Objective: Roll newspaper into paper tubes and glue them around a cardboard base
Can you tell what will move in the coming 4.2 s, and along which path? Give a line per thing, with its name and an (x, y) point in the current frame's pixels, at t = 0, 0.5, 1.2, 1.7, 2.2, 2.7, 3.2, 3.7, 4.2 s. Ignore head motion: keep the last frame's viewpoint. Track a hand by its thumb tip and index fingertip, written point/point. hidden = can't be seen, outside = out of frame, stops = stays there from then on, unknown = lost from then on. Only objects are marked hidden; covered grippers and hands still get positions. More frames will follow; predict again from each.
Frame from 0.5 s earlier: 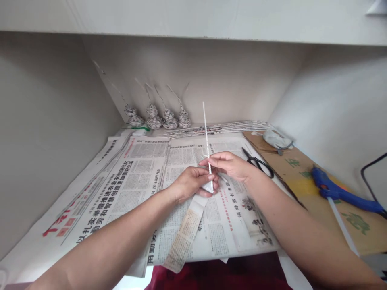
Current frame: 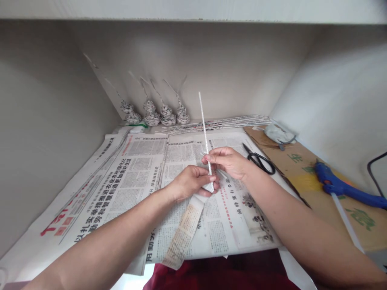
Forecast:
newspaper strip rolled into a thin tube: (208, 157) (211, 157) (211, 153) (211, 152) (211, 147) (211, 143) (211, 142) (213, 139) (210, 134)

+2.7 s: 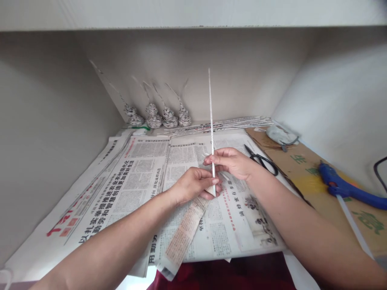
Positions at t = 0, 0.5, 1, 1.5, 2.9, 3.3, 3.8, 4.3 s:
newspaper strip rolled into a thin tube: (212, 145) (212, 144) (215, 141) (211, 136) (214, 134) (217, 127) (213, 123) (220, 120)

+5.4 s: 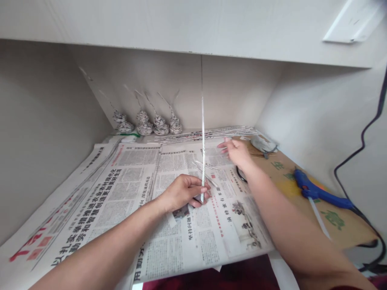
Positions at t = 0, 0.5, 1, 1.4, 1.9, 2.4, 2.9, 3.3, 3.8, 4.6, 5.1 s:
newspaper strip rolled into a thin tube: (203, 130) (201, 133) (201, 137) (212, 134) (217, 129) (217, 127) (219, 128) (224, 127) (225, 130) (226, 144) (225, 142)
left hand: (209, 189)/(210, 190) (207, 187)/(209, 188) (207, 187)/(209, 189) (210, 193)/(210, 196) (208, 192)/(209, 193) (207, 192)/(208, 191) (206, 193)/(208, 191) (205, 193)/(207, 189) (197, 185)/(200, 180) (177, 166)/(176, 153) (165, 150)/(162, 148)

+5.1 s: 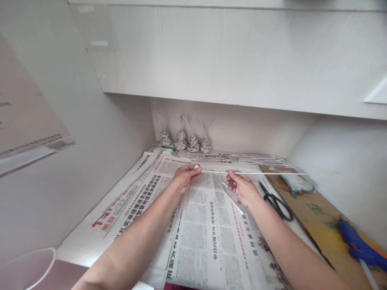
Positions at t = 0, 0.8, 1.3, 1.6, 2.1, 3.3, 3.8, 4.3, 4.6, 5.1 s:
newspaper strip rolled into a thin tube: (257, 173) (259, 188) (247, 225) (227, 225) (242, 230) (222, 220) (234, 237) (237, 258) (234, 252) (233, 244)
left hand: (201, 169)/(198, 166) (184, 157)/(182, 157) (188, 156)/(188, 158) (181, 155)/(182, 159) (173, 155)/(176, 157) (176, 154)/(179, 157) (168, 154)/(173, 156) (170, 155)/(174, 157) (169, 155)/(174, 156) (172, 156)/(177, 158)
right hand: (229, 172)/(229, 174) (210, 169)/(211, 169) (210, 185)/(198, 187) (204, 260)/(197, 254) (272, 262)/(277, 262) (192, 185)/(195, 192) (238, 254)/(237, 242) (261, 283)/outside (246, 267)/(247, 283) (241, 269)/(244, 270)

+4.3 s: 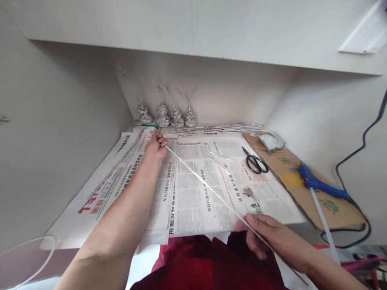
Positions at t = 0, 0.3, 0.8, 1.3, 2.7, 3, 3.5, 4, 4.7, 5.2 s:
newspaper strip rolled into a thin tube: (227, 205) (225, 201) (223, 196) (222, 202) (220, 206) (217, 196) (214, 200) (215, 196) (217, 201) (217, 199)
right hand: (246, 216)/(240, 231) (234, 209)/(235, 220) (231, 211)/(232, 212) (234, 209)/(230, 221) (229, 207)/(234, 225) (218, 201)/(221, 205) (219, 195)/(222, 213) (217, 193)/(216, 206) (211, 187)/(210, 201) (207, 185)/(203, 194)

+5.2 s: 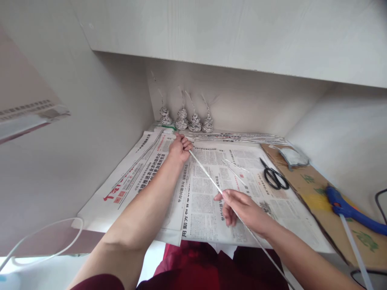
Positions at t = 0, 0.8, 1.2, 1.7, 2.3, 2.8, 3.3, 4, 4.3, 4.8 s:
newspaper strip rolled into a thin tube: (233, 209) (212, 177) (228, 211) (213, 185) (228, 209) (225, 208) (203, 167) (226, 203) stops
left hand: (178, 132)/(181, 138) (179, 135)/(183, 138) (181, 134)/(184, 138) (178, 133)/(183, 137) (180, 133)/(183, 137) (182, 133)/(185, 138) (181, 134)/(186, 138) (184, 133)/(189, 138) (186, 132)/(191, 138) (193, 134)/(196, 138)
right hand: (225, 193)/(219, 202) (207, 175)/(209, 172) (221, 194)/(220, 209) (213, 187)/(215, 197) (210, 183)/(207, 192) (209, 175)/(200, 188) (199, 167)/(204, 177) (198, 162)/(198, 169) (200, 159)/(201, 168) (204, 154)/(203, 163)

